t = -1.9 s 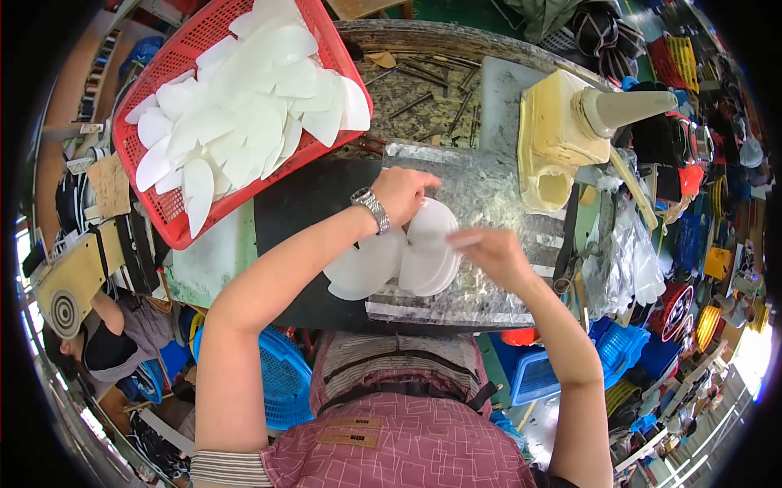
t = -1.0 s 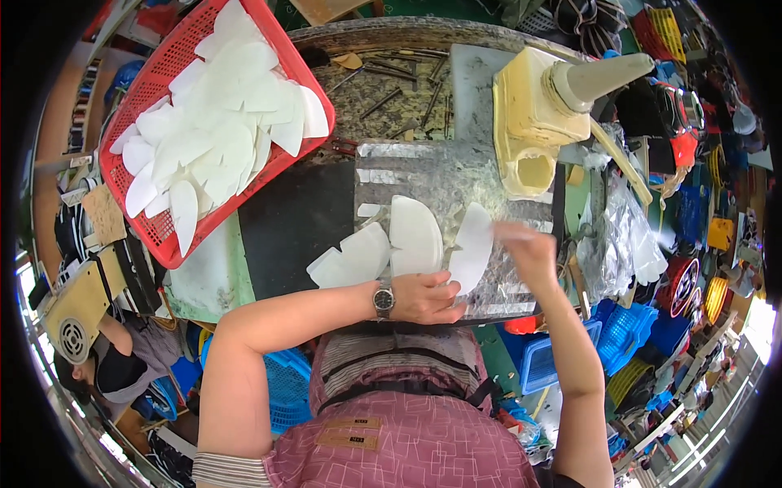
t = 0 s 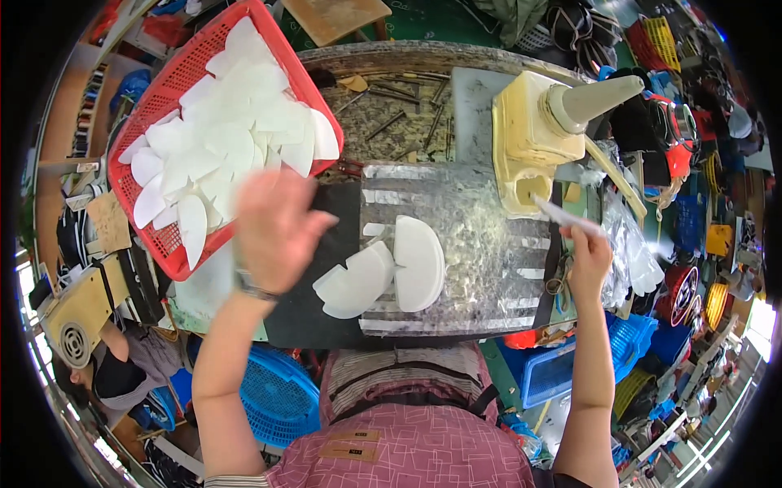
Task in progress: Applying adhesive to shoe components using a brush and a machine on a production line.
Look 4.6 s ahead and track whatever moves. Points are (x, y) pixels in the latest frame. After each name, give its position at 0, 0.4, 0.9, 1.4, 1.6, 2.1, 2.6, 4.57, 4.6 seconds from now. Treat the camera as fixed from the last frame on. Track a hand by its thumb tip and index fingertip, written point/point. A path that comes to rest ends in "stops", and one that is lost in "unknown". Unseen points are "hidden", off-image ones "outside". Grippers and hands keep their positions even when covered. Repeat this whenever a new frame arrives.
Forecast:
white-handled glue brush: (568, 218) (528, 238) (450, 240) (571, 256) (518, 263) (513, 307) (564, 202) (547, 295) (558, 280)
white notched half-moon shoe piece: (418, 262) (418, 262) (418, 262) (487, 253) (474, 264) (471, 261) hidden hidden hidden
white notched half-moon shoe piece: hidden hidden hidden (413, 255) (413, 255) (413, 255) (413, 255) (492, 265) (477, 260)
left hand: (318, 217)/(311, 185) (408, 245)/(412, 218) (401, 217)/(407, 213) (460, 319)/(474, 310) (457, 324)/(469, 320) (453, 322)/(452, 321) (307, 238)/(297, 202) (443, 315)/(444, 313) (429, 309)/(430, 306)
right hand: (573, 228)/(570, 218) (539, 240)/(534, 241) (454, 275)/(444, 266) (576, 273)/(573, 269) (519, 260)/(515, 253) (527, 306)/(523, 305) (572, 212)/(568, 208) (539, 308)/(535, 309) (559, 296)/(555, 297)

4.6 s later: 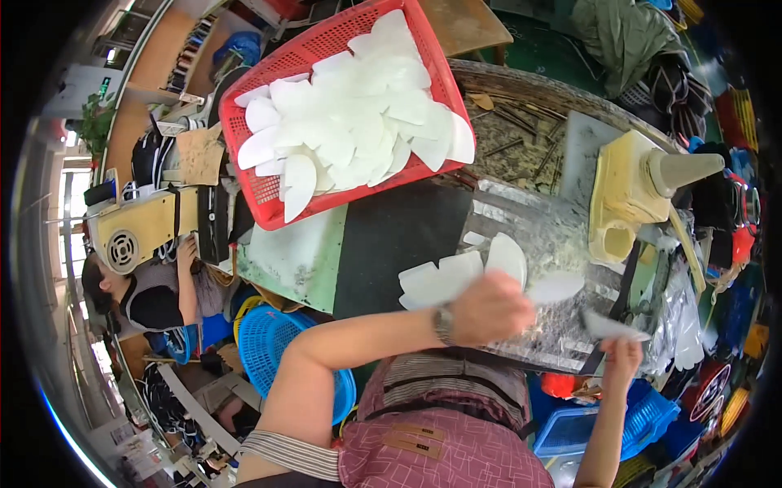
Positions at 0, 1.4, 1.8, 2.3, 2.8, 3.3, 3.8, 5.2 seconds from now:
white-handled glue brush: (613, 327) (494, 341) (505, 346) (494, 339) (488, 344) (490, 342) (499, 337) (599, 315)
white notched half-moon shoe piece: (553, 287) (334, 96) stops
white notched half-moon shoe piece: (507, 260) (507, 260) (517, 283) (505, 280) (506, 283) (508, 286) (504, 285) (536, 308)
left hand: (504, 319)/(506, 317) (481, 257)/(492, 246) (484, 253)/(492, 246) (478, 266)/(483, 250) (493, 256)/(499, 241) (487, 267)/(495, 253) (478, 263)/(488, 258) (508, 350)/(516, 346)
right hand: (610, 343)/(607, 342) (517, 353)/(506, 344) (522, 353)/(518, 345) (512, 354)/(505, 342) (504, 357)/(499, 347) (504, 353)/(500, 344) (513, 350)/(512, 341) (594, 327)/(592, 321)

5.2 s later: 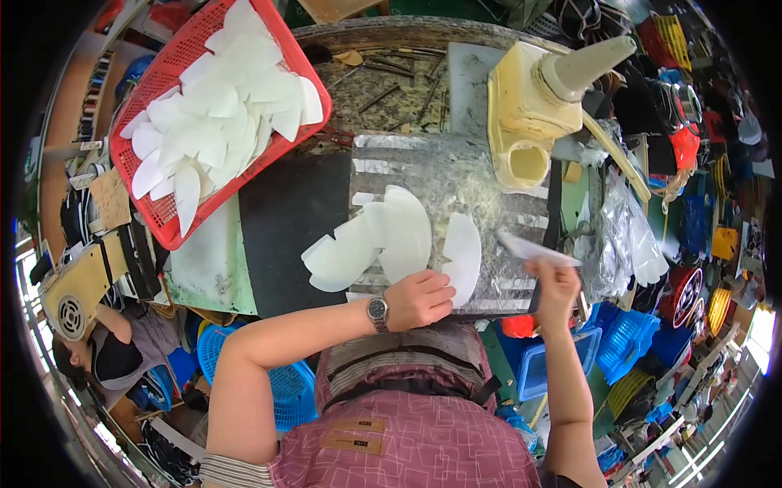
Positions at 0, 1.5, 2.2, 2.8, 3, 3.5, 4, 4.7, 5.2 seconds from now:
white-handled glue brush: (536, 251) (545, 191) (427, 305) (483, 249) (481, 270) (563, 247) (572, 169) (445, 225) (417, 299)
white notched half-moon shoe piece: (462, 257) (209, 159) stops
white notched half-moon shoe piece: (406, 234) (406, 234) (406, 234) (468, 240) (469, 237) (345, 101) hidden hidden hidden
left hand: (440, 308)/(448, 303) (381, 230)/(380, 195) (378, 207)/(380, 180) (447, 303)/(459, 298) (446, 302)/(450, 299) (312, 179)/(308, 180) (391, 219)/(395, 180) (391, 189)/(397, 183) (398, 220)/(405, 194)
right hand: (534, 265)/(530, 259) (559, 194)/(553, 193) (460, 298)/(447, 292) (506, 243)/(499, 240) (501, 260)/(495, 257) (574, 253)/(568, 252) (580, 176)/(575, 174) (454, 251)/(445, 242) (445, 310)/(427, 299)

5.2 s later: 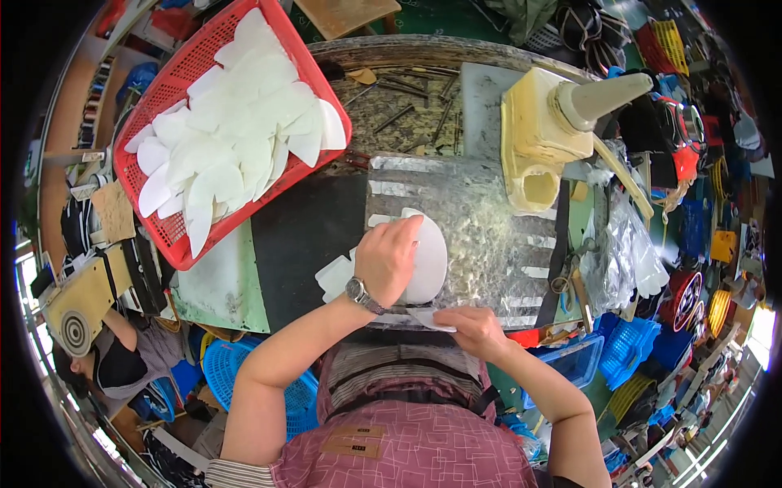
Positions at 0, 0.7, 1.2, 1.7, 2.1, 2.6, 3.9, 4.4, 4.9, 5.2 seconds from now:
white-handled glue brush: (430, 318) (498, 226) (548, 270) (577, 192) (483, 253) (450, 259) (546, 206) (496, 305) (578, 257) (551, 195)
white notched half-moon shoe piece: (426, 257) (470, 254) (477, 254) hidden hidden hidden hidden hidden hidden hidden
white notched half-moon shoe piece: hidden (426, 253) (426, 253) (426, 253) (426, 253) (426, 253) (481, 277) (482, 271) (399, 220) hidden
left hand: (413, 245)/(421, 220) (451, 315)/(455, 311) (435, 306)/(442, 303) (391, 237)/(395, 199) (408, 232)/(416, 216) (401, 211)/(414, 200) (455, 321)/(468, 318) (461, 332)/(465, 329) (347, 303)/(340, 316) (281, 229)/(248, 192)
right hand: (457, 328)/(440, 319) (507, 249)/(501, 241) (556, 276)/(551, 275) (580, 199)/(576, 198) (488, 264)/(482, 259) (465, 283)/(454, 274) (568, 218)/(565, 211) (510, 300)/(505, 293) (593, 267)/(587, 259) (568, 209)/(564, 204)

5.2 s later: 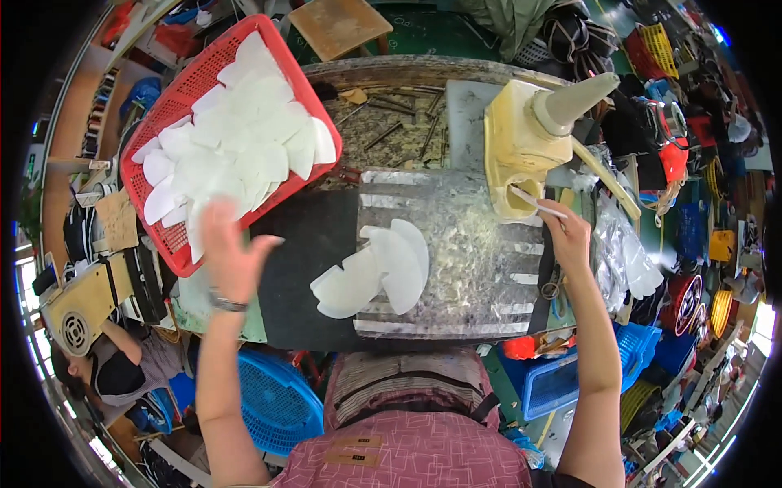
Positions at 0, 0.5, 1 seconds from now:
white-handled glue brush: (536, 203) (424, 283) (422, 322)
left hand: (278, 239)/(248, 204) (383, 249)/(387, 229) (381, 236)/(386, 213)
right hand: (553, 215)/(550, 210) (448, 275)/(441, 268) (444, 315)/(434, 312)

